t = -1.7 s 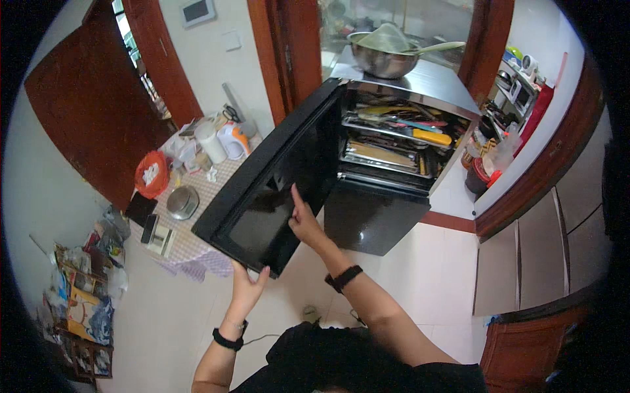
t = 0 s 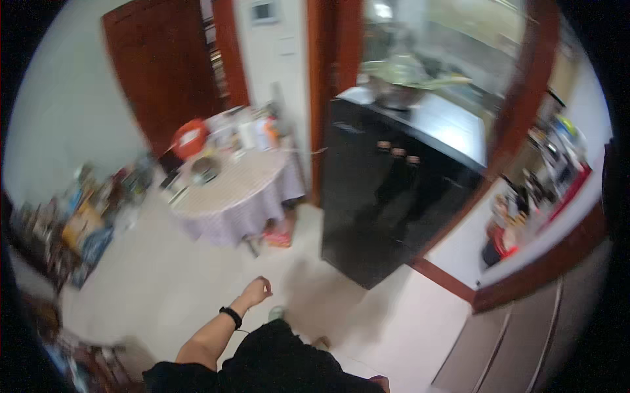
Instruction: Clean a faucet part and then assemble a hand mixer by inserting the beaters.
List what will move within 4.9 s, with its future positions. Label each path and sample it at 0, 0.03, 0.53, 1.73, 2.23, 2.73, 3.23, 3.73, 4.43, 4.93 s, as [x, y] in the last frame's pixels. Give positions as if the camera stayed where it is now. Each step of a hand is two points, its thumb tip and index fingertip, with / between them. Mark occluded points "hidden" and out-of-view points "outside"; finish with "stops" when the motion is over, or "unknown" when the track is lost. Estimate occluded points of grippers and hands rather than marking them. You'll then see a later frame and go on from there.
crumpled white tissue: [237, 155] [237, 155] [237, 155] [241, 160] [243, 163] [245, 166] [231, 163] stops
left hand: [272, 298]/[272, 293] [264, 299]/[262, 295] [213, 311]/[210, 317] [212, 197]/[213, 195] [226, 177]/[229, 176] [231, 172]/[226, 166] [208, 215]/[205, 206] [228, 265]/[228, 263] [343, 310]/[342, 307] [324, 283]/[329, 280]
right hand: [368, 379]/[369, 380] [369, 376]/[369, 377] [363, 331]/[366, 332] [237, 170]/[238, 165] [229, 179]/[231, 177] [238, 171]/[244, 167] [255, 232]/[269, 221] [305, 348]/[318, 347] outside [375, 385]/[374, 388]

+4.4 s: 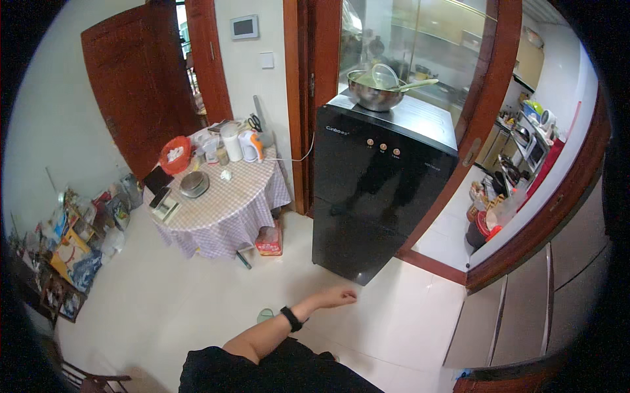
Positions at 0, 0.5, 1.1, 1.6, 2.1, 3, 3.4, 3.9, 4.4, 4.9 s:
black upper cabinet door: [379, 175] [379, 175] [382, 179] [377, 182] [320, 204] [256, 180] [265, 176] stops
metal mixer beater: hidden hidden hidden hidden hidden [365, 149] [365, 149] [362, 144] [360, 139] [338, 222]
left hand: [355, 298]/[353, 296] [339, 270]/[341, 268] [276, 250]/[279, 251] [308, 250]/[310, 249] [292, 284]/[293, 276] [206, 235]/[210, 233] [253, 259]/[255, 261] [311, 238]/[314, 235] [307, 242]/[309, 242] [316, 238]/[326, 243]
right hand: [379, 385]/[376, 389] [393, 373]/[393, 376] [416, 229]/[433, 218] [416, 236]/[428, 227] [379, 317]/[387, 307] [401, 205]/[403, 199] [397, 161]/[400, 161] [371, 149]/[368, 145] [376, 147]/[373, 143] [333, 238]/[328, 232]

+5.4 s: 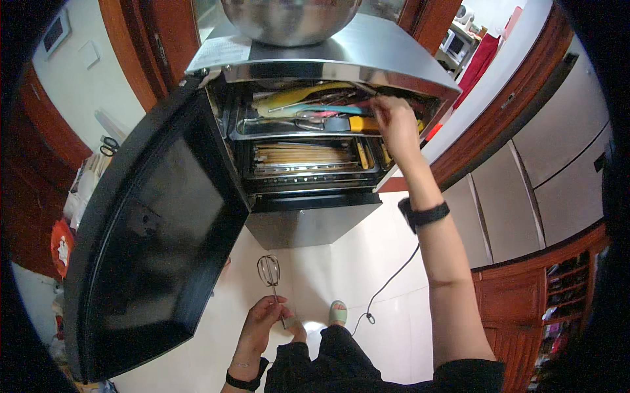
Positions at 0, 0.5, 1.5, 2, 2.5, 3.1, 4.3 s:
metal mixer beater: [271, 278] [263, 290] [264, 289] [258, 290] [264, 282] [260, 276] outside
metal mixer beater: hidden hidden hidden hidden [328, 143] [297, 271] outside
left hand: [280, 305]/[285, 301] [273, 316]/[277, 312] [277, 315]/[279, 310] [272, 320]/[274, 312] [274, 309]/[276, 308] [274, 303]/[280, 299] outside
right hand: [381, 111]/[378, 103] [383, 82]/[381, 69] [350, 70]/[355, 60] [360, 68]/[364, 60] [345, 137]/[341, 124] [306, 276]/[299, 275] [224, 366]/[219, 356]

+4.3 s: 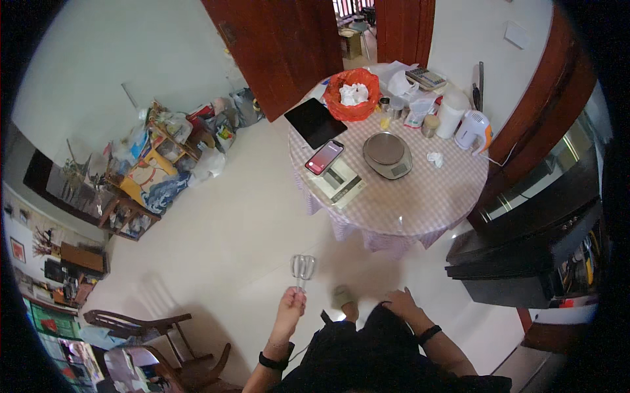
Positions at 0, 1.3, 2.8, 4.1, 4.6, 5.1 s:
metal mixer beater: [298, 270] [247, 154] [248, 141] [453, 316] [483, 311] [456, 307]
metal mixer beater: [307, 271] [250, 159] [250, 147] [451, 327] [482, 320] [457, 315]
left hand: [303, 293]/[305, 295] [236, 162]/[235, 166] [239, 149]/[237, 153] [433, 323]/[432, 326] [470, 319]/[469, 320] [448, 311]/[442, 312]
right hand: [384, 306]/[387, 295] [327, 163]/[351, 171] [322, 163]/[352, 169] [364, 362]/[372, 365] [407, 374]/[399, 372] [450, 354]/[441, 348]

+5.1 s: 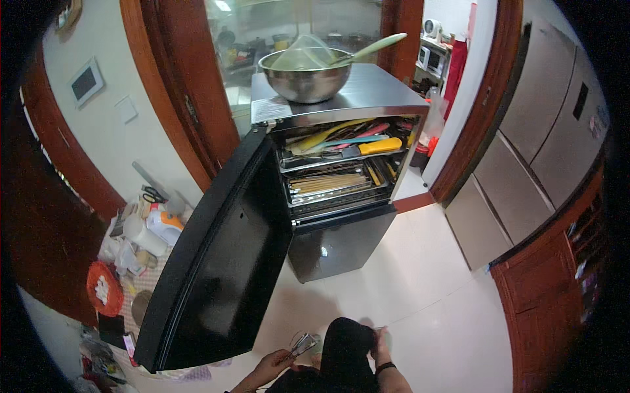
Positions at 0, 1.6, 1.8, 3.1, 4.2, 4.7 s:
black upper cabinet door: [219, 260] [213, 262] [211, 262] [68, 278] stops
metal mixer beater: [298, 345] hidden hidden [329, 331] [142, 361] [123, 350]
metal mixer beater: [308, 346] hidden hidden [335, 332] [146, 358] [126, 346]
teal-handled silicone spatula: [340, 142] [326, 144] [341, 139] [496, 248] [177, 203] [165, 176]
left hand: [292, 359]/[293, 359] [208, 373]/[201, 365] [209, 368]/[203, 361] [336, 348]/[337, 340] [159, 372]/[159, 371] [132, 356]/[137, 356]
right hand: [385, 327]/[375, 332] [363, 141]/[355, 133] [367, 142]/[360, 134] [489, 281]/[487, 275] [193, 210]/[195, 207] [169, 183]/[170, 180]

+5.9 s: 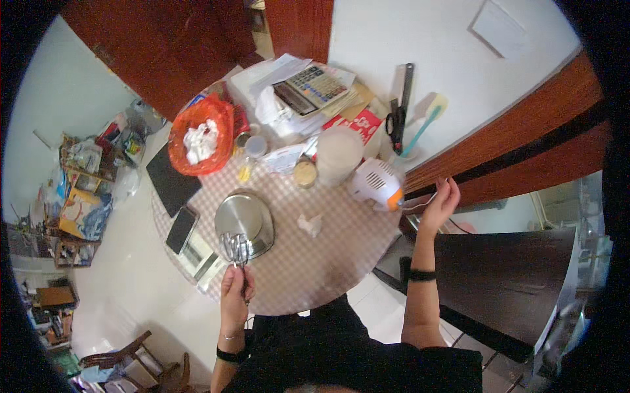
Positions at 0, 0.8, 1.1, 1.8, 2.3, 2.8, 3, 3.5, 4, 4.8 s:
metal mixer beater: [230, 251] [231, 230] [251, 234] [261, 239] [276, 245] [276, 242] [270, 241] [269, 237] [284, 245] [283, 255]
metal mixer beater: [241, 251] [238, 232] [259, 237] [271, 243] [289, 256] [289, 253] [280, 248] [280, 246] [293, 254] [296, 268]
crumpled white tissue: [310, 225] [289, 253] [267, 277] [287, 287] [275, 289] [294, 293] [294, 289] [294, 281] stops
left hand: [239, 269]/[247, 271] [233, 252]/[244, 247] [252, 260]/[265, 252] [266, 270]/[277, 271] [272, 273]/[279, 274] [271, 271]/[283, 268] [270, 271]/[283, 273] [268, 265]/[274, 268] [276, 269]/[282, 267] [275, 278]/[281, 277]
right hand: [440, 184]/[445, 178] [292, 263]/[293, 257] [275, 287]/[280, 272] [293, 293]/[306, 271] [294, 283]/[295, 275] [312, 275]/[315, 265] [287, 286]/[282, 271] [310, 274]/[307, 263] [315, 266]/[309, 255] [309, 267]/[306, 259]

